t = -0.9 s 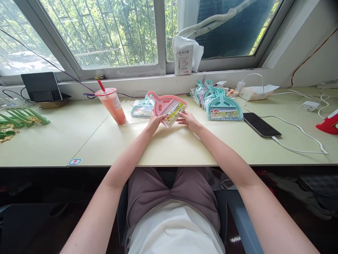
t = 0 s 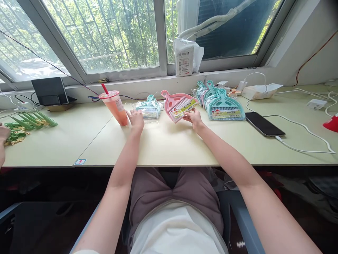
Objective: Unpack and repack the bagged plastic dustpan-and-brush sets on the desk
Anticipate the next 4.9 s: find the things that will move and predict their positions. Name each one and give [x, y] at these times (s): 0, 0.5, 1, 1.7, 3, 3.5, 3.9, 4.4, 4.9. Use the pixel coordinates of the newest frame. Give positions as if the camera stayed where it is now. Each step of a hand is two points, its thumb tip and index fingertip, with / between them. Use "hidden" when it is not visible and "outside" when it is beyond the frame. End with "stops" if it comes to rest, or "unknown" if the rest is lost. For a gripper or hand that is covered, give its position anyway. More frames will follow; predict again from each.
pink dustpan and brush set with label: [178, 105] [175, 110] [169, 113] [170, 114] [172, 106] [172, 103] [172, 104] [175, 106] [177, 105]
clear plastic bag: [139, 111] [143, 114] [145, 110] [145, 105] [162, 91] [165, 92] [167, 95] [172, 99] [173, 98]
left hand: [145, 115]/[145, 112] [147, 123]/[146, 120] [143, 116]/[142, 117] [147, 109]/[147, 110] [148, 101]/[133, 97] [164, 108]/[166, 105] [169, 115]/[164, 107] [176, 118]/[170, 105] [173, 112]/[173, 107]
right hand: [184, 113]/[187, 109] [181, 115]/[184, 112] [176, 118]/[179, 114] [177, 118]/[179, 114] [175, 114]/[180, 110] [175, 113]/[180, 110] [177, 113]/[182, 108] [185, 107]/[185, 108] [186, 107]/[186, 106]

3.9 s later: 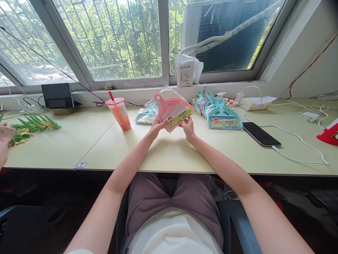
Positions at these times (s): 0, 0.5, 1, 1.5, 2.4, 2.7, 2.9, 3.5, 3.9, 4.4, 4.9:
clear plastic bag: [170, 104] [174, 108] [176, 107] [177, 108] stops
left hand: [170, 122]/[166, 114] [177, 126]/[172, 113] [174, 120]/[175, 115] [175, 123]/[173, 115] [176, 124]/[172, 116] [174, 123]/[171, 116] [174, 122]/[171, 117] [175, 121]/[174, 118] [181, 124]/[182, 123] [176, 122]/[175, 118] [176, 122]/[174, 117]
right hand: [178, 120]/[182, 116] [185, 115]/[186, 116] [186, 115]/[187, 114] [185, 117]/[187, 114] [185, 117]/[187, 114] [181, 120]/[185, 112] [180, 119]/[185, 113] [181, 119]/[186, 112] [183, 118]/[189, 110] [182, 120]/[187, 114] [181, 119]/[186, 111]

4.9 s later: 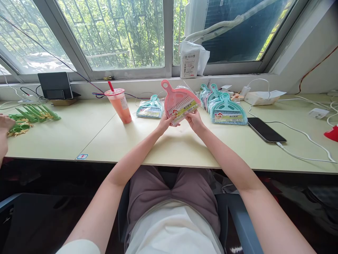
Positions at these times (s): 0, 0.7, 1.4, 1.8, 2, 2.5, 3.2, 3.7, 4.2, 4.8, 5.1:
pink dustpan and brush set with label: [180, 103] [171, 103] [170, 109] [173, 109] [173, 108] [174, 104] [177, 103] stops
clear plastic bag: [180, 102] [173, 103] [171, 109] [174, 109] [174, 108] [175, 104] [178, 103] [179, 105] stops
left hand: [178, 115]/[176, 111] [164, 113]/[164, 109] [163, 116]/[162, 115] [170, 123]/[169, 120] [170, 123]/[169, 121] [170, 123]/[172, 116] [175, 124]/[175, 110] [175, 119]/[175, 112] [172, 110]/[169, 108] [170, 114]/[167, 108] [173, 116]/[168, 109]
right hand: [184, 112]/[189, 104] [199, 103]/[194, 101] [187, 109]/[183, 110] [190, 106]/[187, 108] [190, 106]/[187, 109] [192, 105]/[188, 106] [193, 105]/[192, 100] [190, 107]/[190, 107] [189, 106]/[189, 106] [181, 115]/[184, 108] [184, 115]/[185, 109]

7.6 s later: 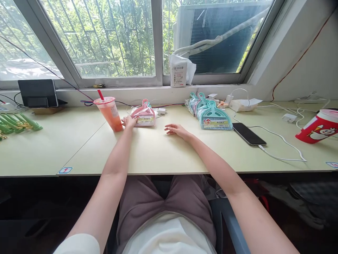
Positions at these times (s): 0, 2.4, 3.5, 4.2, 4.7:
clear plastic bag: [144, 117] [139, 115] [136, 116] stops
teal dustpan: [215, 118] hidden hidden [166, 111] [165, 114]
teal hand brush: [215, 119] hidden hidden [167, 112] [166, 114]
clear plastic bag: [215, 121] hidden hidden [167, 111] [161, 107]
colorful paper label card: [215, 123] hidden hidden [171, 120] [173, 120]
left hand: [139, 119]/[133, 117] [143, 114]/[144, 113] unknown

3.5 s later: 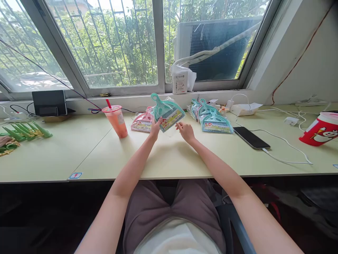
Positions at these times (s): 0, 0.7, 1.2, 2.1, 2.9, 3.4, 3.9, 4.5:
teal dustpan: hidden [170, 117] [170, 119] [179, 119] [182, 113] [182, 115] [177, 117] [164, 112]
teal hand brush: hidden [171, 117] [171, 119] [180, 119] [183, 113] [183, 115] [178, 117] [165, 112]
clear plastic bag: hidden [171, 117] [165, 112] [147, 114] [148, 125] [150, 129] [151, 137] [151, 137]
colorful paper label card: hidden [175, 125] [177, 125] [187, 121] [189, 119] [188, 121] [185, 122] [190, 132]
right hand: [176, 122]/[176, 128] [178, 121]/[181, 119] [176, 121]/[180, 120] [186, 119]/[190, 117] [188, 116]/[192, 116] [188, 117]/[192, 117] [183, 119]/[186, 117] [191, 125]/[192, 116]

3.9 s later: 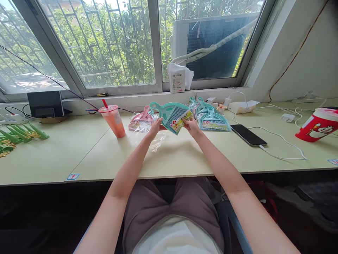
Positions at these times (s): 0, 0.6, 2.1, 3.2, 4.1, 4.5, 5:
teal dustpan: [174, 116] [161, 111] [188, 141] [175, 139] [173, 135] [176, 133] [174, 138]
teal hand brush: [175, 116] [162, 112] [226, 141] [206, 144] [173, 133] [175, 132] [174, 136]
colorful paper label card: [182, 121] [188, 131] hidden [190, 129] hidden hidden hidden
left hand: [164, 116]/[167, 118] [151, 114]/[150, 111] [182, 131]/[180, 136] [169, 130]/[172, 129] [169, 126]/[167, 126] [174, 127]/[172, 123] [174, 126]/[171, 127]
right hand: [180, 118]/[184, 117] [189, 124]/[190, 115] [213, 132]/[223, 133] [203, 136]/[201, 135] [173, 125]/[175, 125] [172, 125]/[174, 119] [171, 128]/[173, 128]

